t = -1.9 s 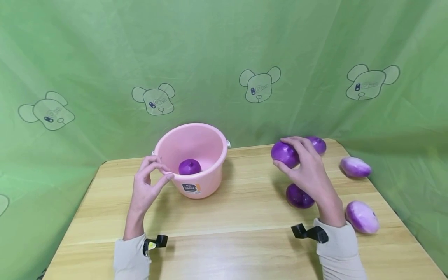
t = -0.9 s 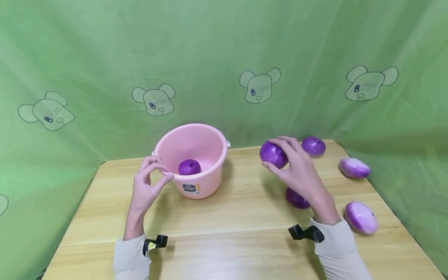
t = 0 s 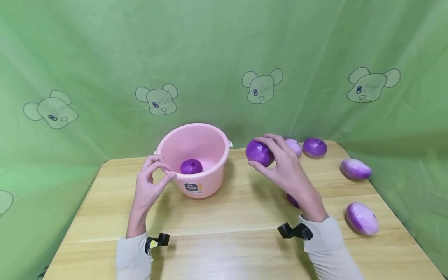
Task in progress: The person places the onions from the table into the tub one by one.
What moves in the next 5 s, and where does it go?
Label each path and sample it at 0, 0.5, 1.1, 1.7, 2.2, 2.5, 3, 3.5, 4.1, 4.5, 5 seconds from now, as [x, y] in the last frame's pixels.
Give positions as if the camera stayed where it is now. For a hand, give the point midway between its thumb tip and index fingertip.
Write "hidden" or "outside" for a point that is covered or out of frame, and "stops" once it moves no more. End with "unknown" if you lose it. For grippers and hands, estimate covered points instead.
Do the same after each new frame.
purple onion: [259, 152] [252, 151] [246, 151] [235, 148] [226, 147] [221, 148] [212, 149] [206, 149] [200, 151] [198, 154] [199, 156]
right hand: [264, 151] [256, 149] [250, 150] [239, 148] [230, 147] [225, 147] [216, 150] [209, 151] [204, 152] [202, 154] [203, 156]

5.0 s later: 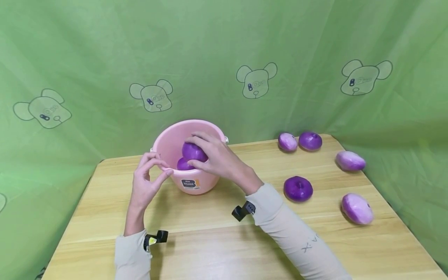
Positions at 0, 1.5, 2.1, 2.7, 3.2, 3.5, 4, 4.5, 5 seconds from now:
right hand: [199, 151] [207, 154] [221, 166] [235, 176] [246, 172] [254, 168] [264, 166] [270, 167] [276, 169]

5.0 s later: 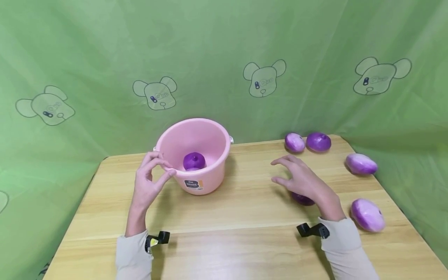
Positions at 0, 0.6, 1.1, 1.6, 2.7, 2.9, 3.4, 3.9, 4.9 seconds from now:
dark purple onion: [303, 198] [303, 198] [303, 198] [303, 198] [304, 188] [304, 186] [303, 182] [301, 178] [300, 172]
right hand: [282, 171] [288, 173] [291, 177] [296, 183] [301, 187] [301, 186] [300, 181] [298, 176] [298, 168]

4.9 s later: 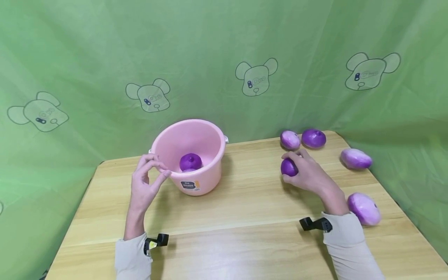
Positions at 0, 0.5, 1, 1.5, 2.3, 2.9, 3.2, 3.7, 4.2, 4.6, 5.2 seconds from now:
dark purple onion: [290, 167] [289, 163] [289, 159] [289, 154] [288, 150] [284, 149] [279, 149] [271, 147] [261, 148] [253, 146] [238, 139]
right hand: [293, 166] [292, 162] [292, 158] [293, 152] [291, 148] [287, 149] [283, 149] [276, 147] [266, 148] [258, 146] [245, 139]

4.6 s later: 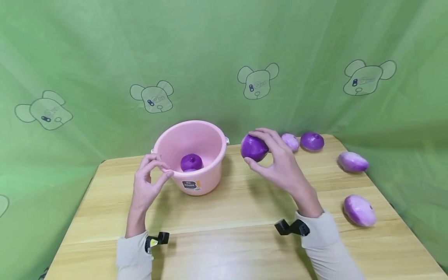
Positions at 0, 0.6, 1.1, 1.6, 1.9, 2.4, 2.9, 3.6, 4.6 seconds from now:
dark purple onion: [254, 148] [240, 141] [232, 139] [221, 139] [216, 138] [213, 138] [208, 141] [208, 160] [208, 160]
right hand: [259, 148] [246, 141] [237, 139] [227, 138] [223, 137] [219, 138] [214, 140] [217, 146] [233, 149]

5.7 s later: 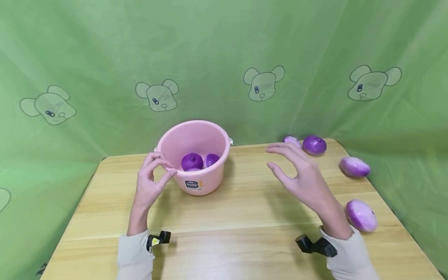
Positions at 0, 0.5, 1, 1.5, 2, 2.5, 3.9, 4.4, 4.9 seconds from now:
right hand: [278, 158] [300, 161] [307, 169] [322, 178] [330, 180] [337, 183] [358, 194] [355, 201] [350, 206]

